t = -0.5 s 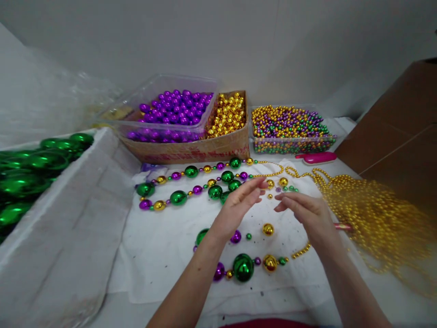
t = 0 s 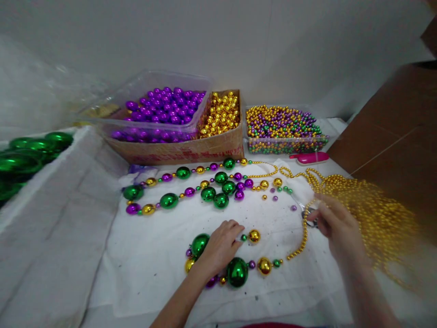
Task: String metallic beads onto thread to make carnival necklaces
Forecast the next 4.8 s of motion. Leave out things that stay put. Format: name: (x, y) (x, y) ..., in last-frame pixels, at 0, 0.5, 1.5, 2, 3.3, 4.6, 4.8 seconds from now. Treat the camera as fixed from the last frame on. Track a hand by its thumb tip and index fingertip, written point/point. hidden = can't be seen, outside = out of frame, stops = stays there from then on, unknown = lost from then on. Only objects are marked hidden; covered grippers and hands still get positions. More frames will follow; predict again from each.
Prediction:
long beading needle: (290, 201) (308, 205) (271, 225) (268, 221) (298, 190) (264, 226) (266, 224)
small purple bead: (275, 198) (266, 198) (252, 197) (257, 199) (268, 245) stops
large green bead: (221, 200) (221, 200) (221, 200) (221, 200) (223, 201) (227, 198) (209, 191)
left hand: (241, 243)/(248, 232) (281, 204)/(285, 202) (250, 199)/(249, 196) (255, 203)/(253, 195) (228, 206)/(228, 195) (218, 195)/(228, 193) (199, 188)/(211, 185)
right hand: (320, 204)/(316, 196) (313, 225)/(306, 222) (289, 249)/(280, 241) (286, 244)/(278, 241) (307, 212)/(300, 203) (287, 248)/(283, 249) (287, 244)/(282, 243)

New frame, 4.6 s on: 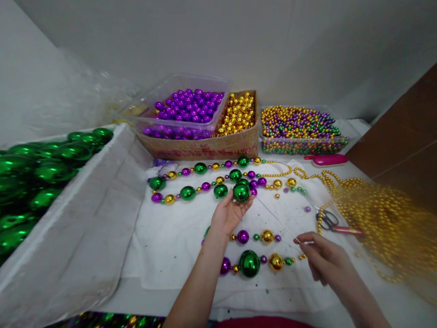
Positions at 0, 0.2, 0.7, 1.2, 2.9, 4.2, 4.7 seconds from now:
long beading needle: (277, 220) (280, 219) (281, 142) (258, 218) (270, 221) (308, 199) (283, 209)
large green bead: (241, 192) (225, 185) (212, 182) (226, 193) (254, 207) (292, 236) (292, 236)
small gold bead: (277, 196) (277, 196) (277, 196) (277, 196) (277, 196) hidden (261, 191)
left hand: (233, 189)/(242, 188) (217, 181)/(228, 179) (199, 178)/(216, 173) (218, 190)/(229, 190) (249, 208)/(251, 195) (281, 196)/(282, 193) (260, 192)/(261, 188)
right hand: (300, 242)/(295, 245) (300, 238)/(295, 239) (312, 179)/(309, 176) (278, 241)/(273, 235) (280, 235)/(277, 231) (318, 216)/(309, 212) (306, 233)/(296, 228)

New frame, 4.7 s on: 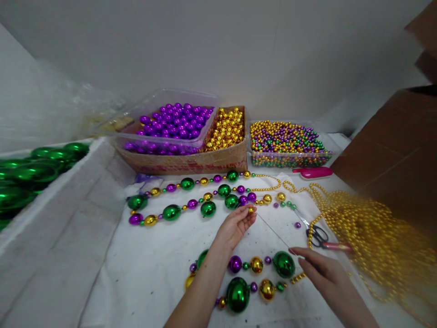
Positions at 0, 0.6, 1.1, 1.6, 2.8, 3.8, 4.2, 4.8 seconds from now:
long beading needle: (273, 231) (273, 234) (271, 233) (269, 200) (392, 201) (344, 215) (330, 219) (298, 221)
large green bead: (283, 264) (283, 264) (283, 264) (283, 264) (256, 244) (253, 255) (247, 262) (247, 262)
small gold bead: (251, 210) (249, 213) (257, 215) (261, 256) stops
left hand: (250, 211)/(251, 206) (247, 211)/(250, 209) (255, 213)/(259, 212) (277, 209)/(283, 211) (264, 251)/(261, 242) (268, 235)/(265, 232) (262, 191)/(265, 191) (257, 197)/(256, 190)
right hand: (298, 259)/(288, 252) (298, 263)/(288, 256) (283, 251)/(277, 250) (283, 226)/(279, 230) (370, 237)/(367, 235) (351, 240)/(346, 238) (343, 246)/(334, 239) (311, 246)/(303, 244)

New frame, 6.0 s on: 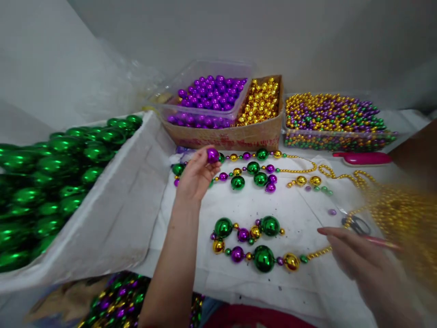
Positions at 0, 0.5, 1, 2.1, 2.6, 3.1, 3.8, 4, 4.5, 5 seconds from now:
long beading needle: (305, 210) hidden hidden (286, 228) (282, 220) (295, 223) (355, 204) (355, 199) (342, 209) (311, 211)
medium purple bead: (212, 156) (242, 198) (237, 202) (258, 192) (265, 197) (294, 220) (364, 231) (362, 228) (352, 231) (324, 230)
small green bead: hidden hidden hidden (329, 190) (329, 190) (329, 190) hidden hidden hidden (293, 184)
left hand: (213, 156)/(216, 150) (239, 196)/(245, 190) (239, 200)/(243, 197) (253, 188)/(260, 188) (261, 195)/(268, 190) (287, 212)/(294, 208) (330, 209)/(333, 212) (331, 209)/(332, 208) (328, 187)/(331, 187) (291, 181)/(294, 182)

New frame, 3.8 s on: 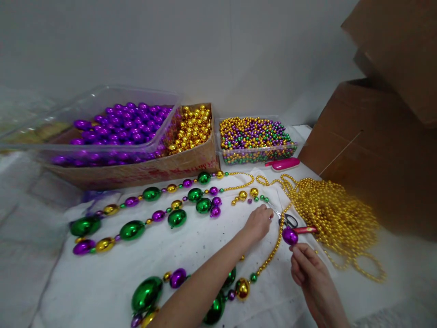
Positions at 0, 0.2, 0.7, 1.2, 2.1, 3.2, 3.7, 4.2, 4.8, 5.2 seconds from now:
long beading needle: (281, 212) (280, 208) (274, 220) (251, 231) (247, 231) (276, 203) (246, 226) (236, 238) stops
medium purple bead: (290, 236) (289, 233) (284, 239) (259, 249) (249, 240) (233, 261) stops
small green bead: hidden hidden hidden (231, 209) (241, 223) (250, 254) stops
medium gold bead: (242, 195) (242, 195) (242, 195) (242, 195) (242, 195) (242, 195) (221, 210) (215, 208) (215, 209) (221, 213)
left hand: (271, 220)/(274, 222) (271, 219)/(272, 218) (263, 201)/(266, 200) (230, 206)/(234, 206) (238, 215)/(242, 217) (243, 200)/(247, 193) (215, 209)/(221, 208) (207, 207)/(217, 206) (208, 207)/(218, 208) (212, 211)/(222, 209)
right hand: (295, 248)/(292, 251) (293, 246)/(290, 250) (290, 251)/(286, 257) (269, 257)/(269, 264) (259, 248)/(258, 251) (286, 231)/(280, 231) (261, 250)/(255, 245) (257, 267)/(252, 263) (257, 267)/(251, 264) (255, 263)/(250, 261)

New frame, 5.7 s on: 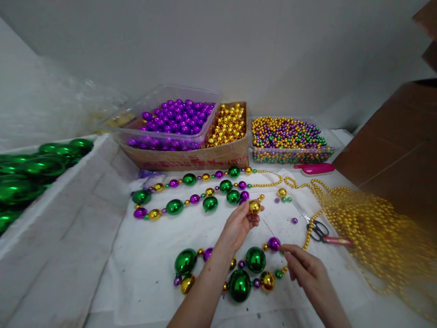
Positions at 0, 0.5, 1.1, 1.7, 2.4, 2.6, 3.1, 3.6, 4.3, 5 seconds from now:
long beading needle: (268, 227) (265, 212) (275, 199) (384, 166) (311, 217) (295, 222) (279, 230) (278, 227) (276, 225) (275, 228)
medium gold bead: (254, 207) (276, 230) (290, 244) stops
small purple bead: (294, 220) (294, 220) (294, 220) (294, 220) (274, 208) (268, 205) (255, 206) (277, 224) (286, 244) (291, 246)
left hand: (251, 203)/(259, 202) (263, 203)/(270, 206) (278, 194)/(285, 198) (302, 252)/(304, 257) (290, 217)/(294, 216) (267, 203)/(272, 201) (253, 203)/(257, 202) (272, 215)/(273, 215) (241, 201)/(236, 192) (224, 199)/(232, 197)
right hand: (285, 253)/(278, 251) (287, 232)/(286, 217) (291, 228)/(287, 229) (381, 224)/(380, 229) (329, 244)/(323, 242) (317, 250)/(310, 246) (305, 258)/(297, 252) (286, 245)/(283, 244) (290, 254)/(288, 254) (296, 259)/(293, 256)

